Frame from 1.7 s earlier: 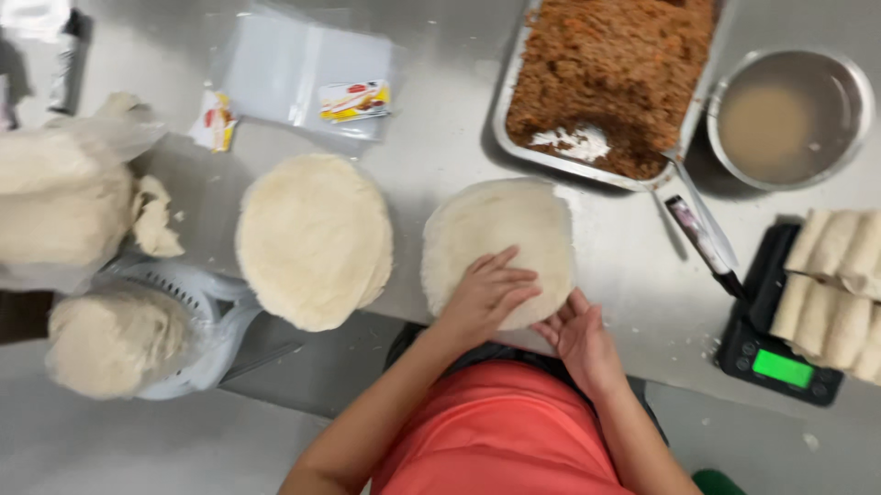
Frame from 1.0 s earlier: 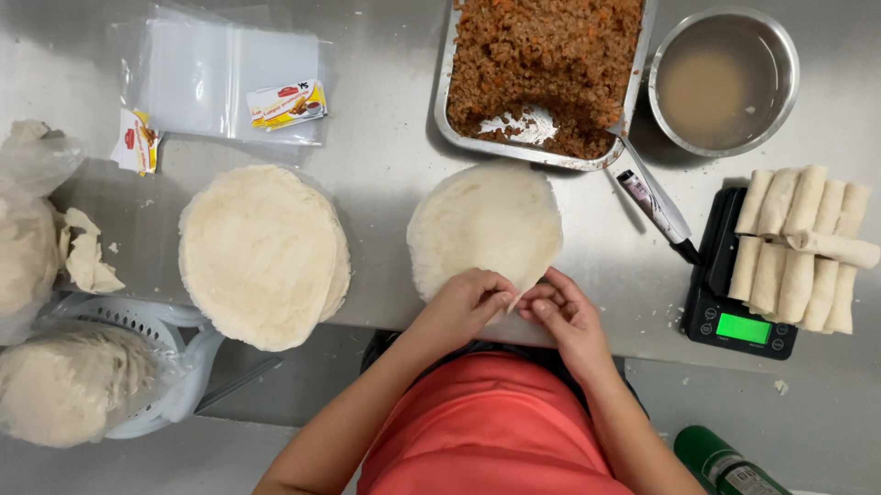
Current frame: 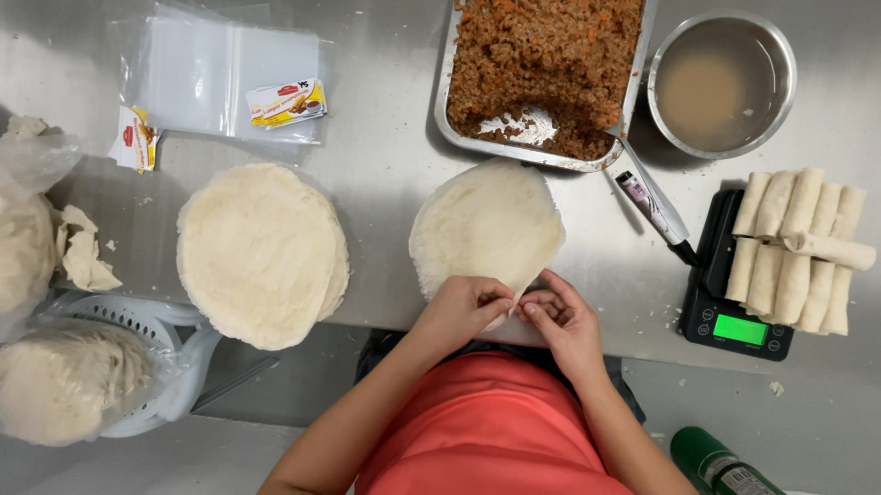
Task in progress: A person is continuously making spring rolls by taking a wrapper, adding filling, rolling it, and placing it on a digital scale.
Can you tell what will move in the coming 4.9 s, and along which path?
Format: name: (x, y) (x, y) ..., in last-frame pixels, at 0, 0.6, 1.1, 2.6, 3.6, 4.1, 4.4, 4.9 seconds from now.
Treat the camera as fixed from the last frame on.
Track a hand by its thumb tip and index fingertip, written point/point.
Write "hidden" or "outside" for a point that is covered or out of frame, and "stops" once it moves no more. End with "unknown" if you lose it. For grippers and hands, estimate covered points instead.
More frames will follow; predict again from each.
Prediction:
metal fork: (646, 176) (646, 176) (646, 176) (646, 176) (646, 176) (659, 147) (611, 133) (593, 158)
thin bunch of round wrappers: (486, 237) (488, 240) (483, 248) (484, 280) (380, 201) (418, 190) (420, 220) (273, 250)
spring roll wrapper / spring roll: hidden hidden hidden (539, 284) (537, 208) (518, 259) stops
left hand: (510, 305)/(515, 303) (520, 305)/(516, 302) (524, 299)/(529, 271) (474, 233)/(472, 220) (451, 417)/(464, 407) (372, 163)/(338, 138) (357, 198)/(345, 198) (476, 243)/(482, 218)
right hand: (528, 308)/(542, 268) (526, 300)/(540, 289) (538, 285)/(547, 266) (557, 262)/(550, 234) (508, 198)/(516, 183) (700, 195)/(683, 162) (676, 159)/(636, 140) (644, 185)/(625, 168)

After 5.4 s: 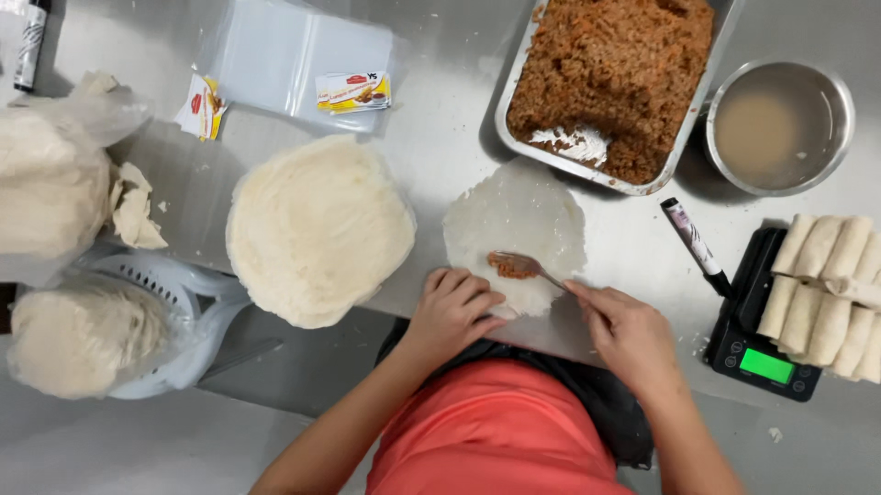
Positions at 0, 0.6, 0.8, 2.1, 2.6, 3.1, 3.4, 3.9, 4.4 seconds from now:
metal fork: (542, 274) (569, 230) (627, 202) (685, 204) stops
spring roll wrapper / spring roll: (515, 239) (511, 241) (502, 253) (497, 246) (526, 247) (508, 243) (511, 238) (526, 301) (526, 294)
left hand: (503, 321)/(500, 299) (510, 310)/(508, 302) (502, 325)/(498, 320) (450, 270)/(460, 258) (518, 281)/(530, 276) (502, 288)/(513, 274) (502, 276)/(515, 263) (520, 350)/(520, 334) (520, 333)/(517, 321)
right hand: (587, 307)/(566, 289) (601, 272)/(582, 245) (648, 254)/(643, 222) (481, 274)/(470, 252) (553, 286)/(553, 275) (606, 278)/(620, 235) (759, 246)/(740, 171) (529, 304)/(524, 241) (525, 339)/(524, 325)

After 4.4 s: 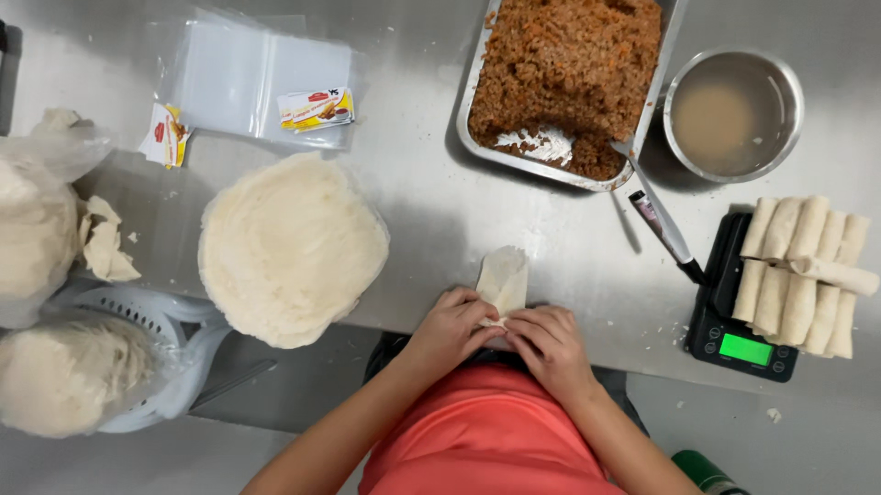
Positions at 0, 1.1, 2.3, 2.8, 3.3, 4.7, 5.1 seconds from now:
thin bunch of round wrappers: (296, 246) (296, 246) (296, 246) (296, 246) (297, 231) (509, 257) (514, 259)
spring roll wrapper / spring roll: (502, 292) (507, 282) (621, 332) (818, 285) hidden (844, 294) (844, 294)
left hand: (500, 331)/(496, 319) (492, 287)/(490, 276) (560, 327)/(558, 310) (492, 324)/(494, 316) (343, 268)/(346, 262) (550, 335)/(551, 321) (551, 312)/(551, 313)
right hand: (505, 336)/(503, 322) (521, 292)/(523, 278) (625, 345)/(629, 320) (826, 292)/(836, 275) (751, 348)/(724, 330) (559, 335)/(570, 300) (563, 328)/(575, 293)

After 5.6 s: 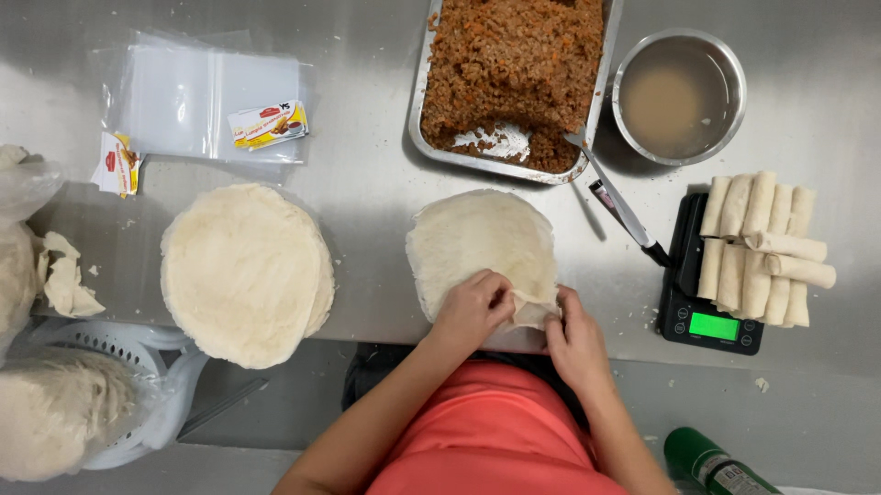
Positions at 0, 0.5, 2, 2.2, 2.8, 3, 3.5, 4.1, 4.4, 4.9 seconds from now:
metal fork: (604, 182) (604, 182) (604, 182) (603, 180) (598, 177) (597, 162) (548, 141) (510, 271) (525, 296) (492, 266)
thin bunch of round wrappers: (482, 260) (487, 261) (444, 308) (364, 297) (260, 273) stops
spring roll wrapper / spring roll: hidden (537, 303) (508, 305) (477, 291) (498, 271) (476, 247) stops
left hand: (515, 297)/(508, 298) (489, 280)/(502, 263) (408, 262)/(403, 264) (304, 273)/(302, 278) (443, 261)/(449, 245) (430, 227)/(438, 208) (425, 217)/(434, 204) (464, 320)/(456, 299) (447, 306)/(457, 303) (458, 308)/(457, 302)
right hand: (547, 314)/(552, 293) (544, 317)/(535, 306) (519, 251)/(515, 249) (515, 243)/(511, 245) (614, 205)/(615, 181) (632, 210)/(612, 178) (594, 171)/(568, 160) (545, 293)/(524, 279) (568, 314)/(545, 296) (531, 279)/(507, 268)

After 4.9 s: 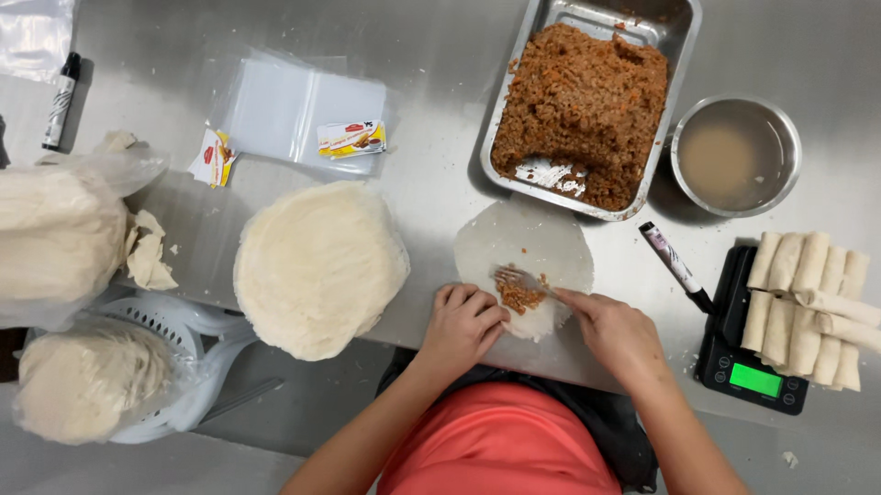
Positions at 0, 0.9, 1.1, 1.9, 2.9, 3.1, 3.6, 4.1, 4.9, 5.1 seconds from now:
metal fork: (544, 287) (556, 261) (550, 314) (635, 255) (651, 211) stops
spring roll wrapper / spring roll: (524, 267) (519, 273) (519, 273) (521, 269) (522, 255) (527, 257) (543, 256) (537, 259) (527, 259) (532, 267)
left hand: (504, 325)/(504, 319) (504, 336)/(500, 337) (506, 333)/(501, 332) (508, 323)/(503, 318) (473, 290)/(476, 275) (486, 285)/(496, 278) (529, 292)/(547, 283) (527, 291)/(548, 282) (519, 297)/(539, 285) (525, 309)/(545, 299)
right hand: (580, 305)/(555, 292) (593, 305)/(577, 278) (589, 340)/(568, 310) (664, 295)/(641, 260) (495, 292)/(488, 282) (498, 284)/(500, 258) (556, 296)/(556, 289) (563, 299)/(557, 290) (738, 254)/(727, 186) (723, 274)/(717, 230)

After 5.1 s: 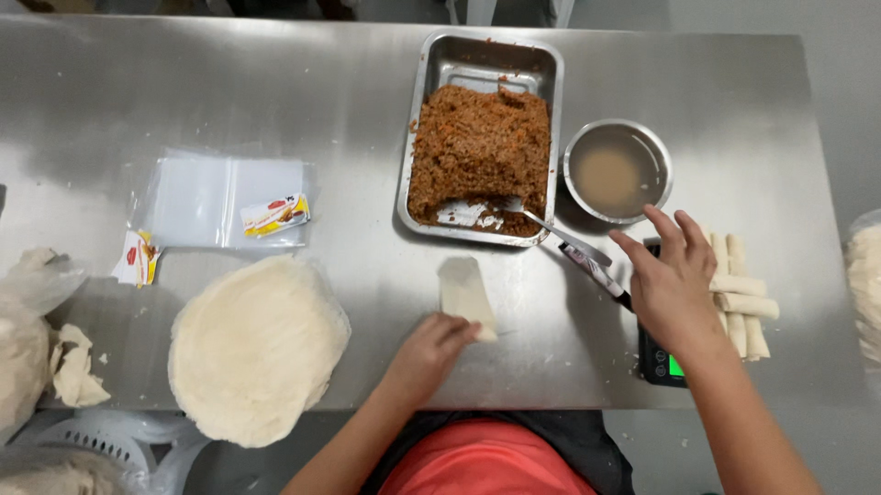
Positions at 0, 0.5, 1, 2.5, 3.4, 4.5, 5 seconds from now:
thin bunch of round wrappers: (260, 348) (260, 348) (260, 348) (260, 348) (264, 343) (449, 319) (446, 321)
spring roll wrapper / spring roll: (467, 301) (489, 340) (482, 335) (485, 303) (748, 291) stops
left hand: (464, 344)/(478, 330) (490, 389)/(490, 374) (478, 362)/(474, 354) (486, 313)/(486, 293) (325, 371)/(305, 333) (478, 383)/(481, 375) (492, 371)/(494, 371)
right hand: (626, 276)/(610, 238) (496, 346)/(485, 291) (486, 375)/(486, 357) (495, 316)/(488, 293) (803, 295)/(793, 265) (521, 371)/(512, 345) (505, 378)/(510, 344)

